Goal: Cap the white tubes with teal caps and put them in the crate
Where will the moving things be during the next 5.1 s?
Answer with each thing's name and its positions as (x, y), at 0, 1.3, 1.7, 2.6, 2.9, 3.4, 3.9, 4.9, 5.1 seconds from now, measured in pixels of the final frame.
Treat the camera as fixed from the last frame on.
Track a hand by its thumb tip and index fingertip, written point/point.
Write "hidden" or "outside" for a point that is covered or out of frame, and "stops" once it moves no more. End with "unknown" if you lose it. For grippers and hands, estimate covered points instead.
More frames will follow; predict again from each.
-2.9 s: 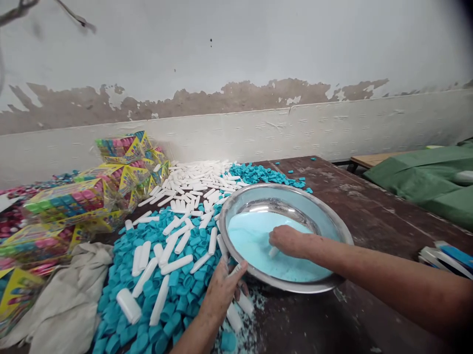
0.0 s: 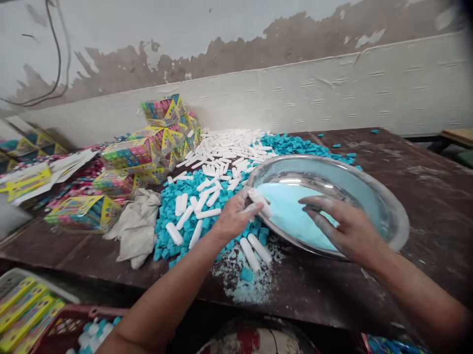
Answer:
white tube: (259, 203) (201, 270) (190, 266) (189, 264) (189, 266) (190, 267) (198, 268) (227, 279) (230, 273)
teal cap: hidden hidden hidden hidden hidden hidden (218, 248) (231, 273) (235, 269)
left hand: (264, 204)/(266, 206) (205, 264)/(210, 270) (193, 261)/(202, 260) (190, 258)/(200, 252) (191, 260)/(199, 253) (191, 262)/(200, 255) (200, 265)/(208, 250) (228, 286)/(224, 281) (222, 278)/(224, 270)
right hand: (310, 215)/(298, 205) (235, 262)/(235, 264) (219, 255)/(219, 250) (226, 246)/(223, 243) (220, 245)/(221, 243) (216, 233)/(213, 232) (226, 245)/(223, 246) (232, 275)/(236, 275) (235, 271)/(238, 268)

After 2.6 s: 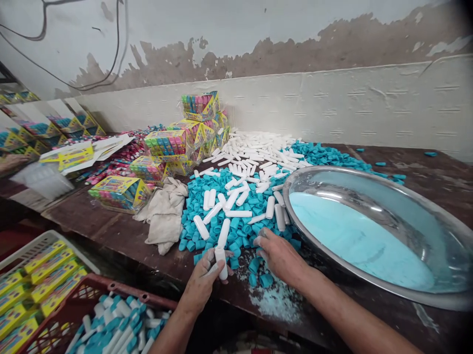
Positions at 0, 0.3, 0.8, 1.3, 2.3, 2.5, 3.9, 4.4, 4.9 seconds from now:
white tube: (221, 264) (221, 266) (223, 267) (234, 270) (259, 288) (261, 283) (256, 275) (260, 280) (243, 274)
teal cap: hidden hidden hidden (252, 253) (272, 285) (273, 281) (265, 268) (270, 278) (258, 266)
left hand: (225, 258)/(231, 253) (225, 260)/(230, 254) (226, 262)/(231, 256) (238, 268)/(242, 253) (261, 297)/(255, 290) (252, 286)/(254, 278) (272, 281)/(264, 283) (253, 285)/(256, 279) (255, 286)/(246, 284)
right hand: (258, 253)/(254, 249) (250, 250)/(251, 248) (247, 237)/(242, 235) (260, 252)/(256, 252) (273, 287)/(277, 288) (273, 283)/(277, 280) (283, 276)/(281, 279) (286, 281)/(292, 284) (284, 274)/(289, 278)

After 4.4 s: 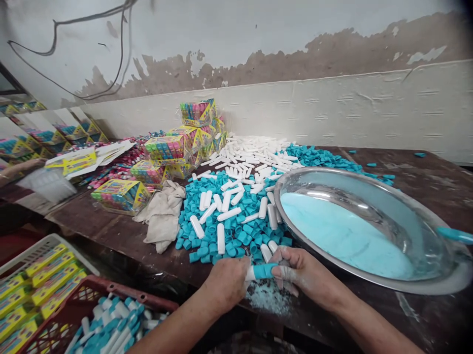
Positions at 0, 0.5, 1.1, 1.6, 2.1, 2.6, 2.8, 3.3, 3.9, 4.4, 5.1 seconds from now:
white tube: (250, 273) (233, 267) (217, 270) (236, 284) (227, 294) hidden hidden hidden hidden hidden hidden
white tube: (197, 227) (197, 227) (197, 227) (197, 227) (197, 227) (197, 227) (197, 227) (206, 235) (337, 226) (317, 236) (314, 235)
teal cap: (259, 271) (248, 259) (224, 258) (246, 275) (238, 285) hidden hidden hidden hidden hidden hidden
teal cap: (271, 269) (271, 263) (243, 272) hidden hidden hidden hidden hidden hidden hidden hidden
left hand: (243, 278)/(246, 273) (243, 278)/(236, 276) (231, 275)/(225, 279) (249, 299)/(239, 300) (240, 309)/(234, 307) (154, 289)/(158, 271) (193, 236)/(200, 228) (210, 236)/(213, 233) (301, 237)/(292, 239) (309, 227)/(298, 235) (309, 227)/(300, 235)
right hand: (269, 269)/(276, 272) (270, 265)/(275, 269) (253, 274)/(246, 276) (251, 273)/(258, 274) (239, 287)/(245, 283) unknown

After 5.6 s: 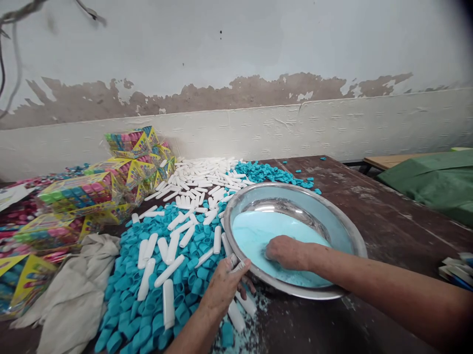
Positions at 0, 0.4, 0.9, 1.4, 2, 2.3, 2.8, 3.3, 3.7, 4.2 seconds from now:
white tube: (270, 250) (273, 246) (271, 236) (274, 263) (198, 314) (174, 337) (170, 337) (172, 342) (197, 353) (220, 352)
teal cap: hidden hidden hidden hidden hidden hidden hidden (204, 332) (214, 336) (224, 348)
left hand: (254, 259)/(251, 267) (254, 255)/(248, 262) (278, 232)/(275, 242) (277, 263)/(285, 256) (200, 309)/(205, 310) (177, 324)/(185, 320) (170, 335)/(180, 317) (173, 338)/(182, 322) outside outside
right hand: (281, 257)/(276, 264) (280, 254)/(279, 255) (292, 245)/(273, 225) (307, 258)/(290, 236) (271, 328)/(258, 325) (230, 313)/(224, 321) (210, 322)/(210, 324) (209, 336)/(207, 333) (215, 334)/(221, 335) outside/(230, 349)

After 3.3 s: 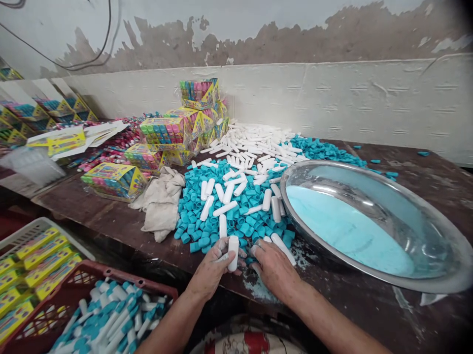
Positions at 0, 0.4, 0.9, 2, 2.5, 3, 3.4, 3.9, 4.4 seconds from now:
white tube: (233, 253) (254, 267) (263, 277) (238, 258) (248, 257) (256, 272) (256, 274) hidden hidden
teal cap: (251, 260) (270, 263) (278, 274) (243, 246) (254, 247) (270, 268) (266, 271) hidden hidden
left hand: (238, 250)/(240, 245) (257, 272)/(258, 273) (266, 284)/(258, 279) (256, 259)/(251, 265) (268, 274)/(259, 270) (266, 283)/(259, 277) (266, 287)/(258, 278) (107, 343)/(105, 306) (227, 230)/(218, 231)
right hand: (255, 263)/(254, 261) (272, 262)/(275, 265) (275, 277)/(282, 277) (266, 255)/(262, 256) (272, 267)/(256, 262) (278, 269)/(283, 271) (268, 275)/(273, 275) unknown

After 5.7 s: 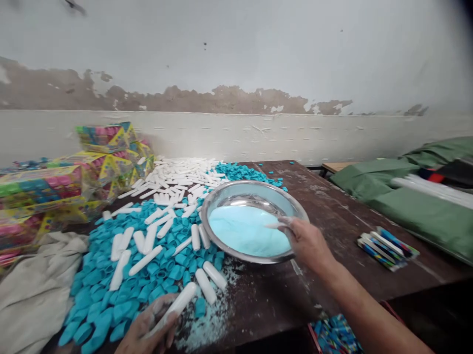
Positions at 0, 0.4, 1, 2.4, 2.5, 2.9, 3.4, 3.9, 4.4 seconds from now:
white tube: (180, 303) (170, 315) (152, 337) outside (50, 325) (178, 303) (250, 237) (247, 234) (243, 237)
flat white plastic piece: (275, 225) (297, 283) (223, 289) outside outside stops
right hand: (278, 233)/(271, 231) (310, 285)/(303, 273) (219, 296)/(218, 292) unknown

